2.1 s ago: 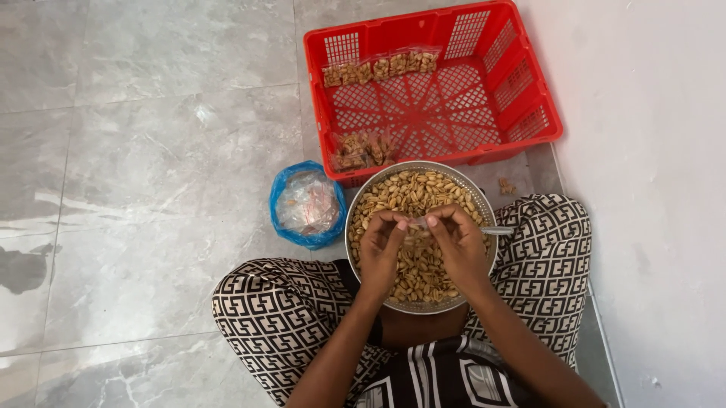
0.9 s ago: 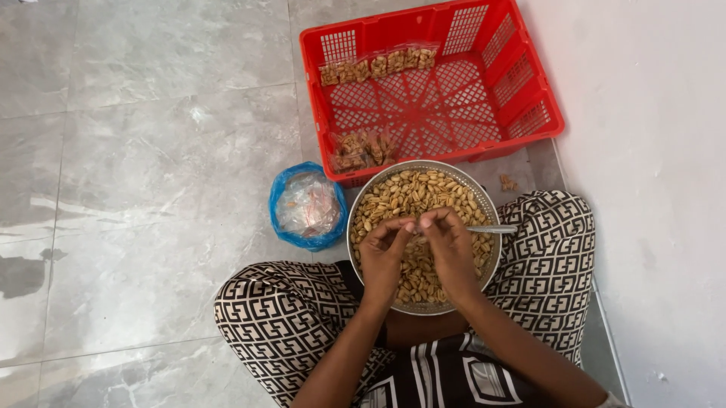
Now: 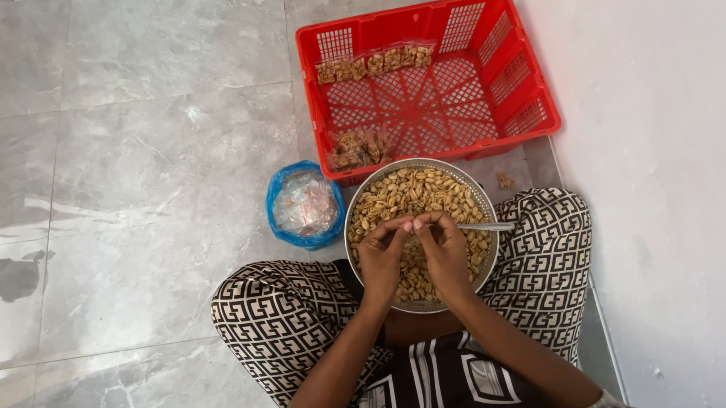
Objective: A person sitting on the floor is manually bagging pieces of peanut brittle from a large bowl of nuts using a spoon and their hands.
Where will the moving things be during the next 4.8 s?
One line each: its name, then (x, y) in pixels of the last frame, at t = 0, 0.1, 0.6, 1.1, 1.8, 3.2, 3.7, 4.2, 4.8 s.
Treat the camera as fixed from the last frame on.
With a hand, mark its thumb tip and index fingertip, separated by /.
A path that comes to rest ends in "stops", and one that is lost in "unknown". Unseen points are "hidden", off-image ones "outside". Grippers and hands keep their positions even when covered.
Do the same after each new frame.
small clear zip bag of peanuts: (413, 231) (412, 231) (411, 236) (407, 228) (435, 234) (422, 240) (403, 235) (408, 224) (405, 232)
left hand: (405, 221)/(413, 218) (405, 222)/(413, 220) (394, 221)/(412, 220) (386, 223)/(406, 212) (430, 227)/(435, 223) (409, 228)/(419, 236) (393, 220)/(402, 227) (421, 235)/(404, 204) (420, 237)/(401, 200)
right hand: (420, 217)/(413, 227) (418, 220)/(412, 229) (425, 213)/(410, 230) (406, 239)/(412, 219) (435, 231)/(433, 217) (439, 224)/(424, 241) (416, 230)/(406, 237) (423, 226)/(423, 224) (420, 233)/(422, 238)

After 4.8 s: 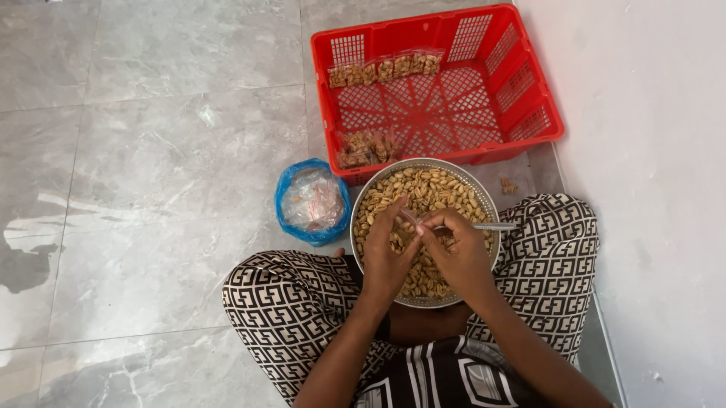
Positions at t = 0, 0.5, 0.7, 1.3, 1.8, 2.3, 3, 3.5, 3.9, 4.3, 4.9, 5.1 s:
small clear zip bag of peanuts: (407, 224) (384, 217) (374, 214) (377, 213) (381, 212) (384, 212) (388, 215) (394, 219) (386, 219) (381, 212) (411, 218) (413, 216)
metal spoon: (476, 227) (458, 225) (456, 219) (457, 205) (445, 198) (442, 199) (444, 196) (431, 202) (452, 192) (449, 209) (457, 219) (457, 219)
left hand: (421, 231)/(404, 195) (402, 219)/(384, 190) (390, 213)/(375, 186) (392, 216)/(380, 190) (396, 216)/(386, 189) (396, 215)/(388, 189) (400, 219)/(392, 193) (407, 224)/(400, 201) (380, 213)/(386, 192) (388, 214)/(391, 195) (413, 228)/(405, 216) (407, 223)/(406, 214)
right hand: (421, 225)/(423, 230) (479, 233)/(474, 217) (479, 233)/(475, 226) (490, 196)/(471, 200) (473, 195)/(458, 197) (472, 192)/(457, 197) (492, 199)/(469, 200) (474, 214)/(454, 210) (486, 196)/(473, 197) (491, 214)/(486, 204) (416, 233)/(415, 230) (417, 230)/(417, 231)

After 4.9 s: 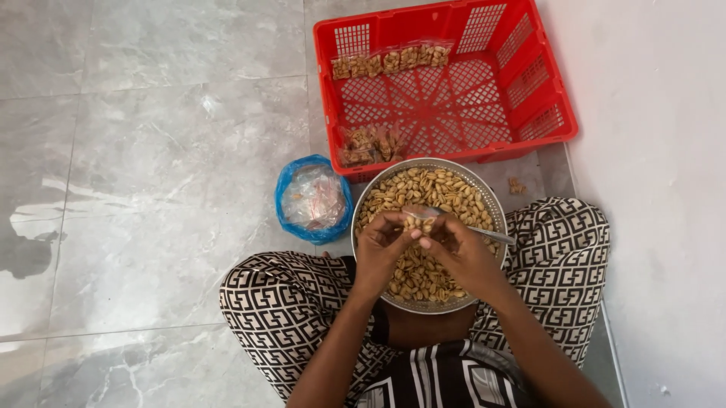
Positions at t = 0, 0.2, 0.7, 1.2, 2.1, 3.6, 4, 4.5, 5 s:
small clear zip bag of peanuts: (419, 221) (421, 220) (420, 227) (419, 225) (422, 228) (425, 224) (432, 230) (434, 230) (425, 235)
left hand: (421, 232)/(412, 219) (415, 227)/(413, 216) (415, 231)/(414, 223) (420, 224)/(421, 217) (418, 227)/(418, 225) (429, 229)/(425, 222) (432, 232)/(428, 227) (424, 231)/(424, 225) (422, 226)/(422, 227)
right hand: (424, 238)/(423, 234) (426, 235)/(425, 235) (415, 241)/(423, 261) (424, 231)/(422, 227) (421, 234)/(420, 232) (432, 215)/(430, 225) (449, 212)/(444, 226) (461, 205)/(440, 205) (430, 223)/(426, 229)

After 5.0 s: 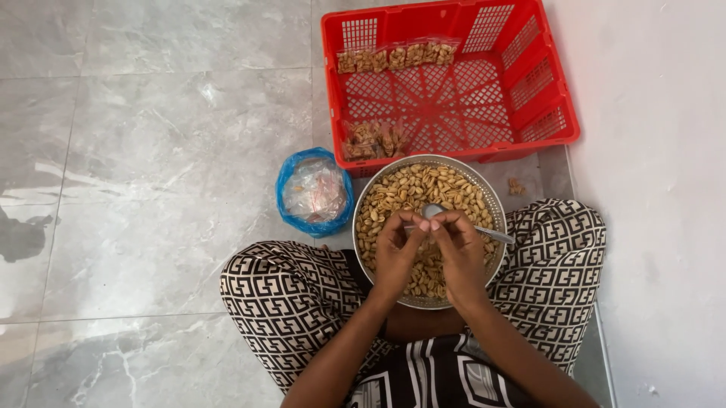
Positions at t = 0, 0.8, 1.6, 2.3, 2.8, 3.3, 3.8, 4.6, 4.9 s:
small clear zip bag of peanuts: (428, 231) (420, 228) (418, 230) (417, 227) (420, 228) (415, 231) (415, 231) (421, 215) (422, 222)
left hand: (425, 222)/(425, 223) (403, 216)/(424, 220) (402, 217)/(410, 227) (402, 217)/(410, 222) (412, 215)/(413, 220) (405, 217)/(409, 231) (392, 214)/(404, 226) (412, 221)/(418, 204) (412, 218)/(413, 212)
right hand: (433, 219)/(429, 226) (437, 212)/(429, 227) (435, 214)/(426, 223) (424, 208)/(407, 219) (431, 215)/(414, 218) (431, 212)/(414, 222) (440, 216)/(418, 212) (429, 223)/(418, 204) (432, 219)/(416, 212)

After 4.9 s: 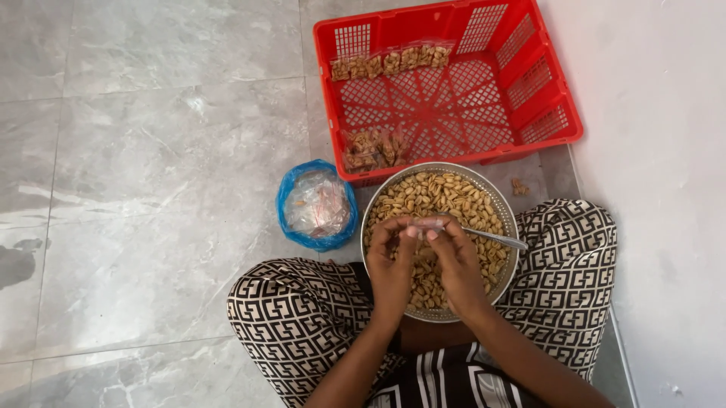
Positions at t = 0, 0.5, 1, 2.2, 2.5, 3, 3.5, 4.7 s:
small clear zip bag of peanuts: (423, 233) (423, 238) (423, 241) (420, 251) (423, 253) (429, 251) (432, 258) (425, 255)
left hand: (413, 230)/(413, 223) (408, 228)/(416, 238) (411, 226)/(417, 238) (405, 226)/(407, 259) (409, 229)/(409, 262) (415, 233)/(421, 262) (413, 235)/(422, 262) (413, 236)/(421, 248)
right hand: (433, 230)/(416, 224) (436, 223)/(420, 235) (433, 222)/(419, 241) (426, 241)/(409, 258) (428, 241)/(410, 254) (423, 251)/(430, 283) (426, 249)/(432, 286) (433, 246)/(413, 254)

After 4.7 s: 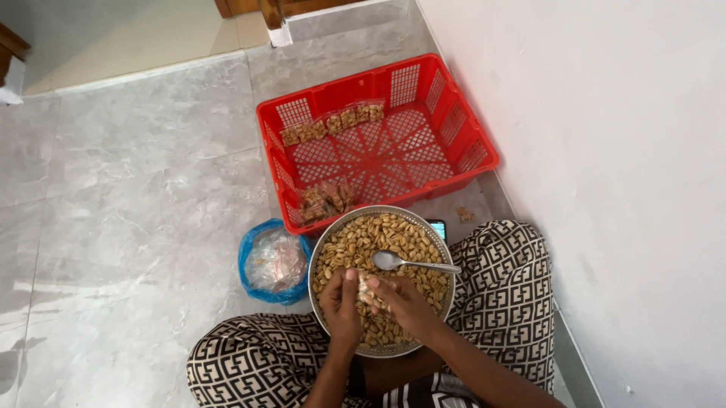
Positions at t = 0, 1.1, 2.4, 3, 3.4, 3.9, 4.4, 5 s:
small clear zip bag of peanuts: (368, 291) (366, 289) (356, 289) (364, 274) (364, 284) (371, 284) stops
left hand: (352, 275)/(363, 285) (348, 267)/(348, 300) (337, 268)/(342, 298) (337, 262)/(347, 263) (353, 266)/(360, 274) stops
right hand: (373, 281)/(359, 292) (372, 270)/(382, 308) (365, 274)/(386, 311) (368, 281)/(360, 272) (358, 277)/(366, 305) (369, 273)/(390, 307) (360, 299)/(358, 310) (367, 284)/(396, 317)

